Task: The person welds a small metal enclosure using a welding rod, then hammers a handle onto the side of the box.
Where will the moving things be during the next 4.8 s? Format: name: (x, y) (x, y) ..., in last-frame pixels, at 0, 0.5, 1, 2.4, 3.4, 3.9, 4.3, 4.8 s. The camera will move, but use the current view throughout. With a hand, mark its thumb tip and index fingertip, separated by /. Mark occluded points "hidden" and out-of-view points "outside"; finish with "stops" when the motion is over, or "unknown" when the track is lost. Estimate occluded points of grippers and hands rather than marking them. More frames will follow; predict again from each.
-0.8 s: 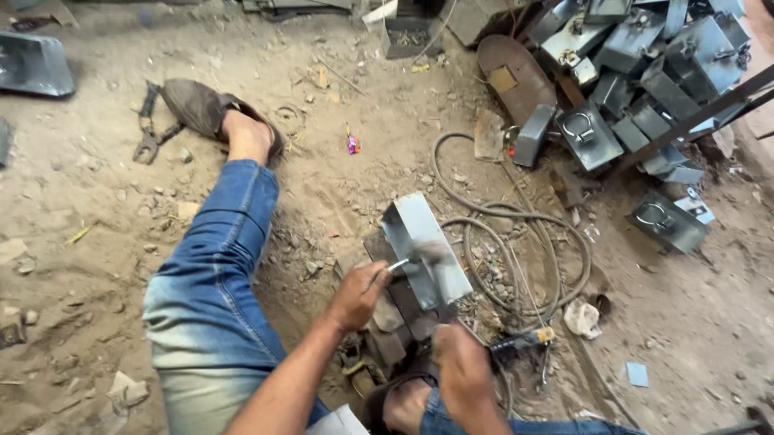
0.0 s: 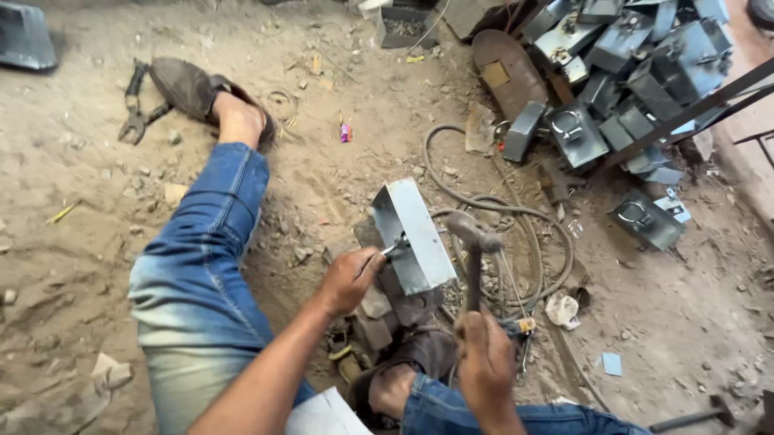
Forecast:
metal box with ring handle: (412, 237) (421, 250) (420, 253) (425, 243) (427, 255) (430, 277) (416, 285) (409, 278)
hammer with dark metal handle: (473, 284) (490, 286) (489, 282) (485, 283) (485, 283) (500, 281) (498, 278) (485, 278)
left hand: (384, 260)/(378, 269) (433, 260)/(425, 263) (383, 215)/(385, 202) (450, 297)/(442, 283) (437, 285)/(436, 274) (389, 245)/(412, 213) (385, 260)/(387, 247) (370, 266)/(374, 256)
right hand: (478, 325)/(460, 335) (451, 288)/(461, 292) (448, 291)/(462, 283) (450, 287)/(461, 290) (456, 288)/(461, 292) (476, 292)/(485, 284) (475, 284)/(475, 285) (467, 289)/(465, 286)

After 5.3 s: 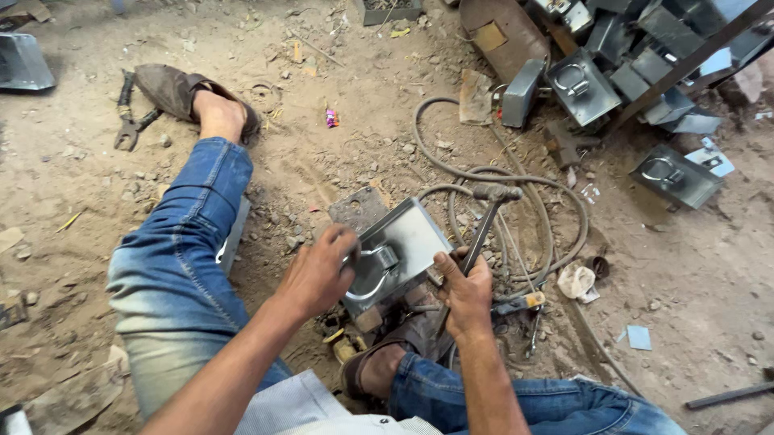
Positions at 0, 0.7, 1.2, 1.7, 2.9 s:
metal box with ring handle: (391, 257) (387, 261) (386, 260) (380, 267) (376, 264)
left hand: (346, 269)/(352, 249) (355, 301)/(351, 276) (364, 287)/(389, 254) (370, 276)/(427, 215) (387, 250)/(401, 245)
right hand: (438, 251)/(454, 251) (430, 255)/(451, 250) (429, 254)/(449, 249) (429, 253)/(448, 251) (416, 261)/(440, 256)

